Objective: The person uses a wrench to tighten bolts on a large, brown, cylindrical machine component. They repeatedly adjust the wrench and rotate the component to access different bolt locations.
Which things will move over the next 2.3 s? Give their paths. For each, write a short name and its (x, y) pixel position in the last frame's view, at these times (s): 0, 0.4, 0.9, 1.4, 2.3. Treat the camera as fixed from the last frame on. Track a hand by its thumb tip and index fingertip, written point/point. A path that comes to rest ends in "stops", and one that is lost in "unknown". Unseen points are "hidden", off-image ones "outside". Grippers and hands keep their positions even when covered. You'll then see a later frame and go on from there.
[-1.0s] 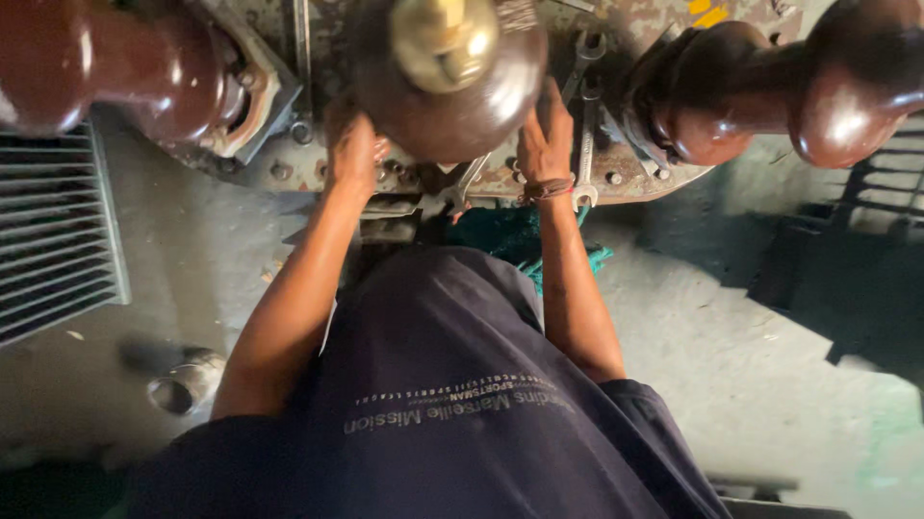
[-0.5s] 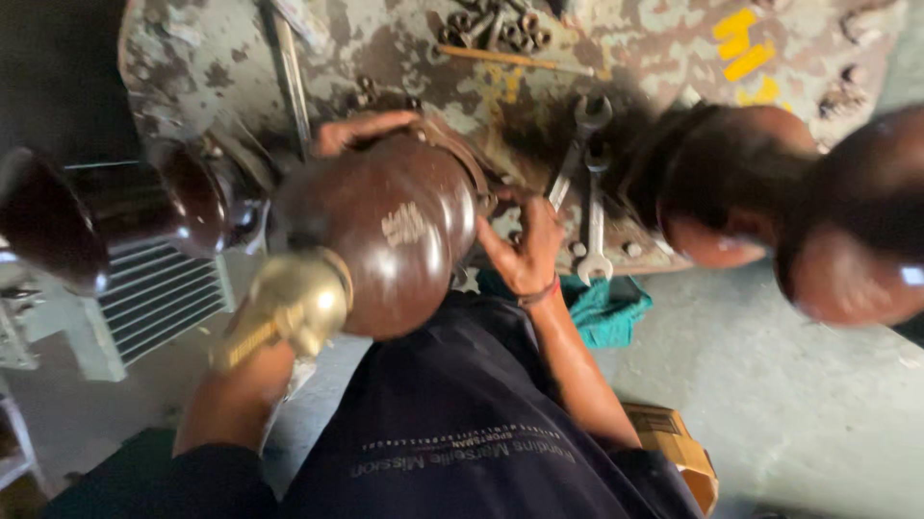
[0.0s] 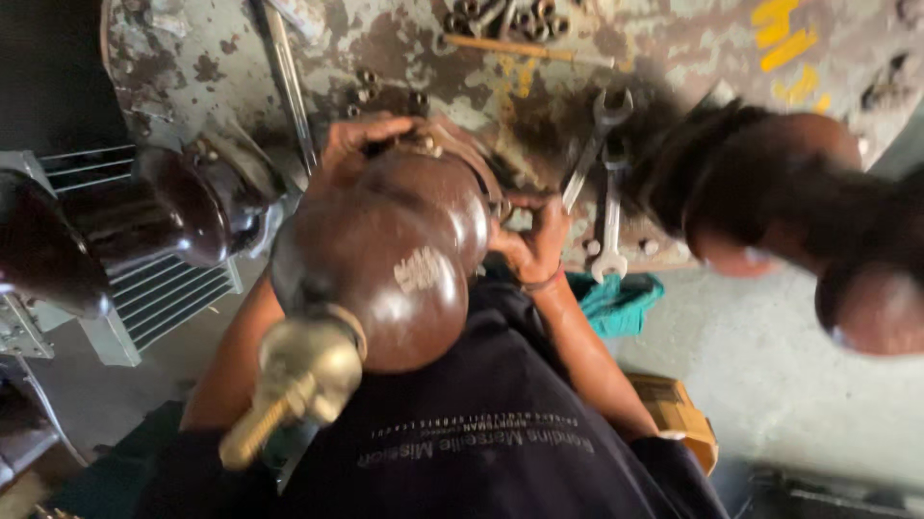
brown ceramic bushing with brass terminal: (378, 259) (402, 273) stops
small metal nut: hidden hidden (433, 274) (464, 277) hidden
left hand: (382, 146)/(376, 128) (325, 186)/(320, 178) (422, 273)/(438, 247) (442, 237)/(484, 237) (443, 236)/(459, 236)
right hand: (477, 220)/(519, 196) (528, 272)/(545, 275) (583, 205)/(608, 206) (471, 286)/(483, 264) (551, 129)/(560, 129)

